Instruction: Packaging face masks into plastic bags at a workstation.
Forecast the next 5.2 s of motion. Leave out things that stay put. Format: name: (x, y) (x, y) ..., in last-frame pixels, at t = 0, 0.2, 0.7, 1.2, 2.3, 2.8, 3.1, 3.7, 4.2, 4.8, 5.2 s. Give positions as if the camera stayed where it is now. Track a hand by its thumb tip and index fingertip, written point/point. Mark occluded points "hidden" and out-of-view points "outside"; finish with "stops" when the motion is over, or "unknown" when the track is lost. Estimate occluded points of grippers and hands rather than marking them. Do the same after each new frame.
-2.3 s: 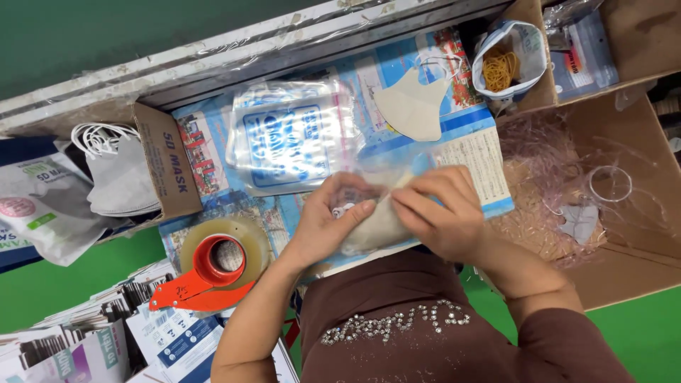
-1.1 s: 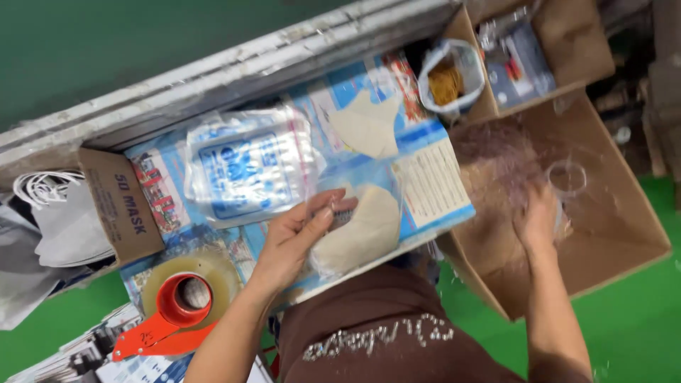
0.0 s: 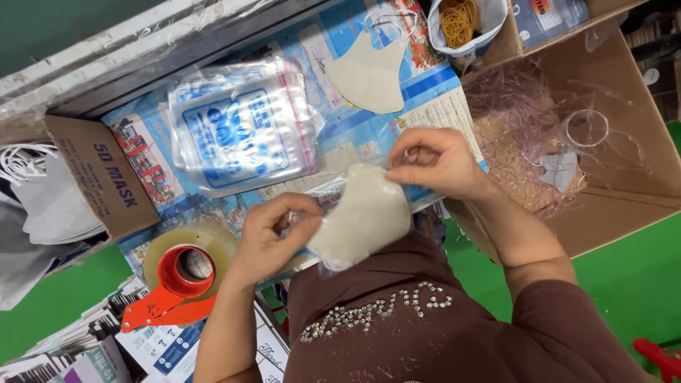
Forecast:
clear bag of cream masks: (360, 218) (361, 199) outside outside hidden hidden hidden hidden hidden hidden hidden
stack of cream face masks: hidden hidden hidden outside outside outside (321, 105) (380, 188) (338, 207) (370, 234) (372, 108)
left hand: (306, 234)/(319, 222) (311, 213)/(317, 206) (252, 145)/(253, 124) (384, 180)/(386, 171) (384, 185)/(386, 178) (381, 184)/(382, 179) (304, 167)/(275, 123) (316, 219)/(293, 154) (353, 220)/(349, 194) (354, 229)/(356, 209) (297, 153)/(284, 136)
right hand: (401, 190)/(396, 176) (397, 153)/(400, 132) (372, 149)/(367, 140) (382, 146)/(382, 138) outside outside (371, 110)/(361, 74) (381, 205)/(364, 164) (355, 198)/(352, 165) (360, 215)/(347, 175) (351, 175)/(333, 154)

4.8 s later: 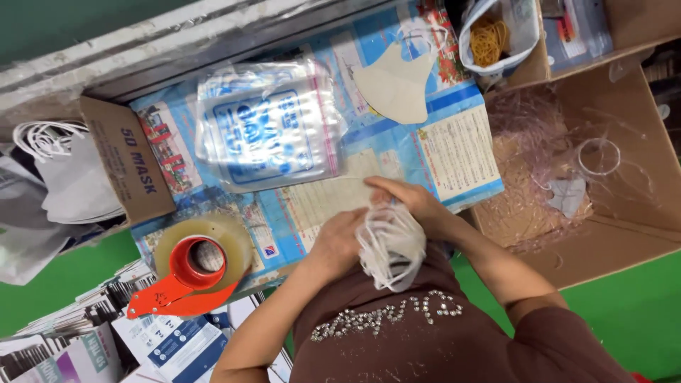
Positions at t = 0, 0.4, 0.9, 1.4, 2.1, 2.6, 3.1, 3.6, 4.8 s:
stack of cream face masks: (390, 243) (404, 117) (350, 126) (377, 173) (374, 224) (359, 211) (366, 254) (362, 225) (379, 245)
clear plastic bag: hidden hidden (260, 141) (268, 149) (376, 227) (363, 194) (366, 238) (364, 209) (373, 243)
left hand: (372, 236)/(377, 216) (326, 154)/(314, 136) (289, 130)/(286, 125) (326, 195)/(317, 175) (366, 234)/(356, 203) (343, 208)/(328, 204) (358, 226)/(345, 167) (337, 208)/(346, 176) (318, 238)/(323, 235)
right hand: (379, 222)/(371, 181) (372, 181)/(357, 158) (349, 150)/(356, 117) (363, 181)/(356, 169) (389, 242)/(375, 220) (404, 194)/(411, 188) (355, 176)/(352, 159) (638, 144)/(629, 150) (421, 221)/(412, 207)

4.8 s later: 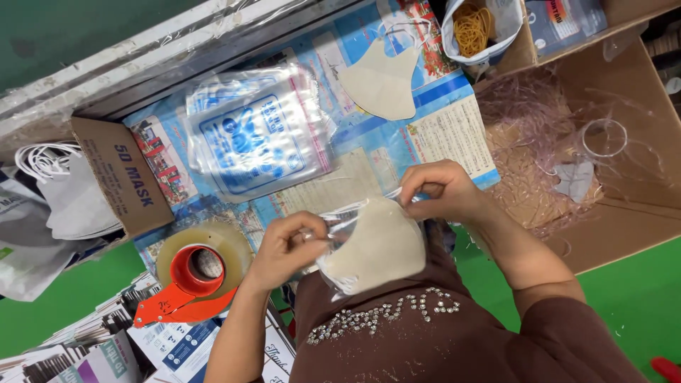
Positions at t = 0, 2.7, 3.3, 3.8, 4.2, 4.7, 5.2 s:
stack of cream face masks: hidden hidden outside (339, 175) (355, 205) (359, 218) (379, 228)
right hand: (420, 221)/(409, 207) (449, 163)/(528, 62) outside (370, 183)/(357, 151) (375, 218)/(366, 182) (367, 217)/(361, 172) (373, 213)/(366, 182)

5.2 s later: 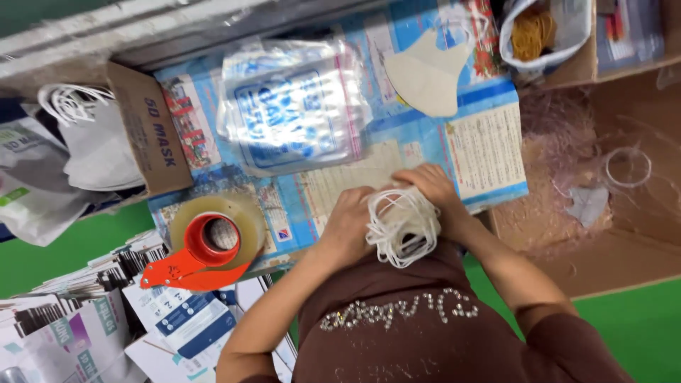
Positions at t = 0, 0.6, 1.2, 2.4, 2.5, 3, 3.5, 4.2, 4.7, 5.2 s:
stack of cream face masks: (403, 223) (411, 236) (436, 108) (413, 129) (406, 108) (399, 132) (406, 188) (380, 199) (387, 178) (405, 231)
clear plastic bag: hidden hidden hidden (302, 122) (298, 120) (290, 135) (349, 202) (375, 208) (391, 175) (402, 218)
left hand: (389, 227)/(394, 195) (387, 232)/(397, 218) (350, 162)/(347, 146) (305, 129)/(304, 123) (310, 127)/(308, 123) (323, 173)/(318, 165) (376, 217)/(366, 183) (396, 221)/(384, 187) (373, 196)/(364, 195) (391, 215)/(391, 164)
right hand: (399, 207)/(397, 175) (405, 216)/(399, 168) (399, 154)/(395, 128) (388, 153)/(402, 119) (391, 140)/(399, 107) (377, 162)/(381, 130) (387, 199)/(385, 167) (396, 214)/(391, 200) (460, 158)/(474, 136) (422, 190)/(422, 177)

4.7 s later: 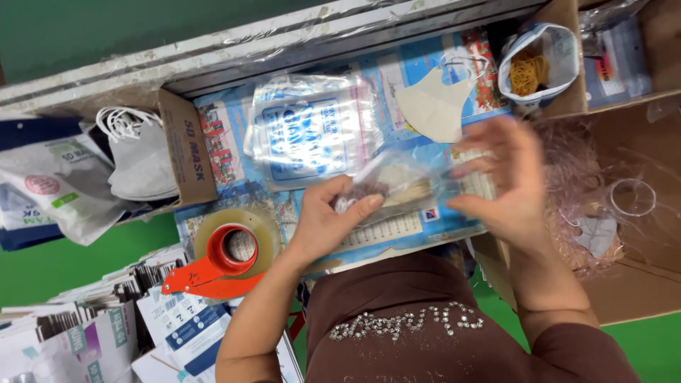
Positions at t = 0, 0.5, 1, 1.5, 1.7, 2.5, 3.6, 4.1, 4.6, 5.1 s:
stack of cream face masks: (392, 189) (411, 240) (415, 229) (412, 225) (425, 235) (419, 241) outside outside outside hidden
clear plastic bag: (396, 186) (408, 229) (412, 220) (413, 212) (429, 220) (419, 237) outside stops
stack of cream face masks: hidden hidden hidden hidden hidden hidden outside outside (378, 177) (415, 180)
left hand: (379, 203)/(371, 203) (396, 219)/(395, 172) (391, 211)/(383, 162) (376, 193)/(394, 171) (379, 198)/(400, 178) (356, 232)/(366, 229) (408, 209)/(409, 201) (403, 207)/(405, 199) (381, 185)/(368, 162) (352, 225)/(367, 167)
right hand: (458, 166)/(470, 145) (423, 191)/(422, 177) (463, 162)/(468, 149) (548, 213)/(550, 211) (535, 178)/(537, 172) (462, 218)/(456, 209) outside outside (409, 204)/(405, 156) (416, 210)/(425, 171)

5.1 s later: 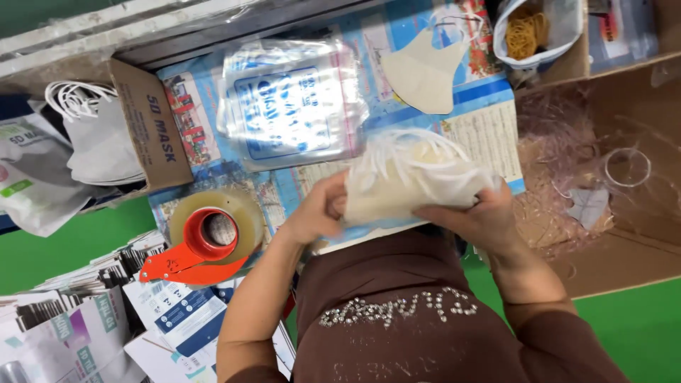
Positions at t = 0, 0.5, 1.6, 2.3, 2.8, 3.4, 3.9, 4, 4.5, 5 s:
stack of cream face masks: (415, 179) (382, 220) (415, 103) (406, 138) (409, 185) (381, 220) (374, 206) (393, 228) (390, 228) (391, 213)
clear plastic bag: hidden hidden (292, 115) (284, 121) (355, 202) (382, 214) (381, 188) (394, 207) (390, 213) (387, 200)
left hand: (348, 227)/(363, 161) (392, 213)/(390, 186) (348, 151)/(341, 134) (339, 153)/(335, 144) (368, 199)/(349, 157) (401, 209)/(396, 177) (377, 178)/(380, 167) (382, 184)/(383, 165) (385, 198)/(369, 143) (371, 194)/(363, 150)
right hand: (415, 207)/(425, 164) (400, 204)/(397, 170) (385, 154)/(375, 133) (385, 159)/(381, 131) (383, 208)/(382, 179) (398, 202)/(384, 195) (399, 183)/(401, 174) (388, 176)/(387, 159) (380, 157)/(377, 135) (600, 94)/(597, 101)

